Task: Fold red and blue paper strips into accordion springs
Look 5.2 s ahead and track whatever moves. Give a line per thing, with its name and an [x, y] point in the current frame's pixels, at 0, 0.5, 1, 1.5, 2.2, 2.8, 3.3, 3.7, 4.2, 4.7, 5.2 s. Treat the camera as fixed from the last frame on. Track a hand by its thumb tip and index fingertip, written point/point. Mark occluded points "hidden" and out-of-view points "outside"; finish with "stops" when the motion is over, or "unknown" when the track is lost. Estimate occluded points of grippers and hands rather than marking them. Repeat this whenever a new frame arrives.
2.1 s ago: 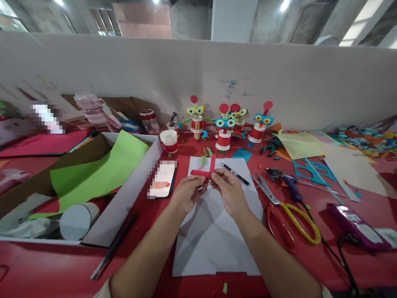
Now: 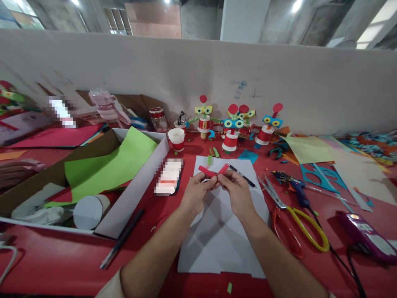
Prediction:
left hand: [221, 177]/[216, 178] [219, 177]/[214, 178] [214, 174]/[211, 176] [218, 175]/[217, 172] [219, 176]/[218, 177] [218, 175]/[218, 176] [218, 175]/[215, 179] [226, 175]/[230, 178] [225, 179]/[225, 176] [220, 178]/[219, 177] [217, 179]/[216, 180]
right hand: [219, 175]/[220, 178] [219, 174]/[217, 178] [216, 178]/[214, 174] [218, 175]/[217, 171] [219, 176]/[220, 181] [216, 175]/[214, 179] [218, 174]/[218, 185] [215, 177]/[217, 185] [215, 180]/[216, 188] [218, 179]/[218, 189] [218, 181]/[215, 186]

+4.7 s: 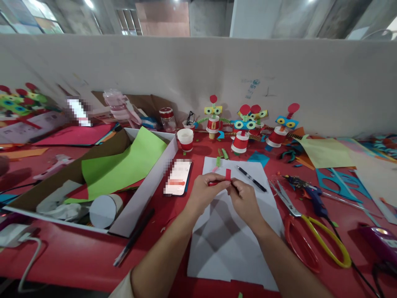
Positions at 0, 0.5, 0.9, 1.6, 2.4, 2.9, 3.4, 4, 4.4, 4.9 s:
left hand: [230, 183]/[230, 182] [228, 183]/[226, 185] [225, 180]/[223, 182] [225, 180]/[220, 180] [222, 183]/[221, 174] [225, 182]/[222, 175] [227, 182]/[221, 176] [223, 175]/[222, 176] [227, 180]/[224, 176] [226, 177]/[220, 176]
right hand: [228, 184]/[228, 193] [227, 185]/[224, 190] [221, 184]/[220, 186] [221, 188]/[220, 184] [229, 181]/[230, 179] [229, 181]/[230, 180] [227, 185]/[226, 176] [229, 179]/[225, 181] [227, 180]/[225, 183] [225, 182]/[224, 177]

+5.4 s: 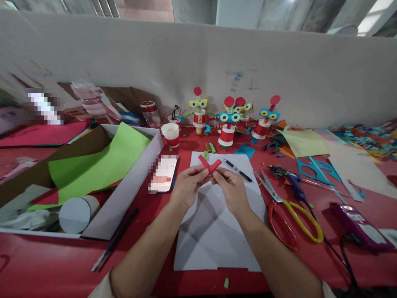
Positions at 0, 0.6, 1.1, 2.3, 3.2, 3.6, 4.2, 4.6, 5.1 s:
right hand: [213, 172]/[211, 169] [214, 172]/[212, 172] [213, 173]/[212, 174] [210, 178]/[213, 172] [209, 177]/[211, 177] [209, 178]/[210, 179] [209, 180]/[208, 176] [211, 179]/[210, 181] [209, 178]/[207, 176]

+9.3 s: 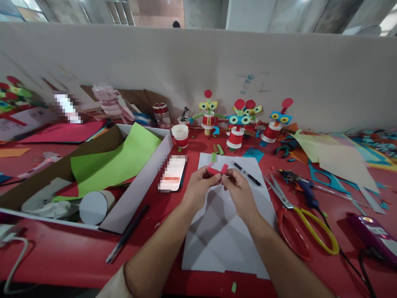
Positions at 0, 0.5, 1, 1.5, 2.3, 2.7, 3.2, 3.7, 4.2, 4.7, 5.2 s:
left hand: [224, 175]/[219, 175] [221, 173]/[214, 174] [223, 175]/[218, 174] [222, 174]/[220, 175] [225, 177]/[223, 171] [223, 175]/[219, 171] [223, 178]/[219, 171] [222, 176]/[222, 168] [221, 178]/[218, 169] [223, 174]/[215, 169] [222, 172]/[219, 172]

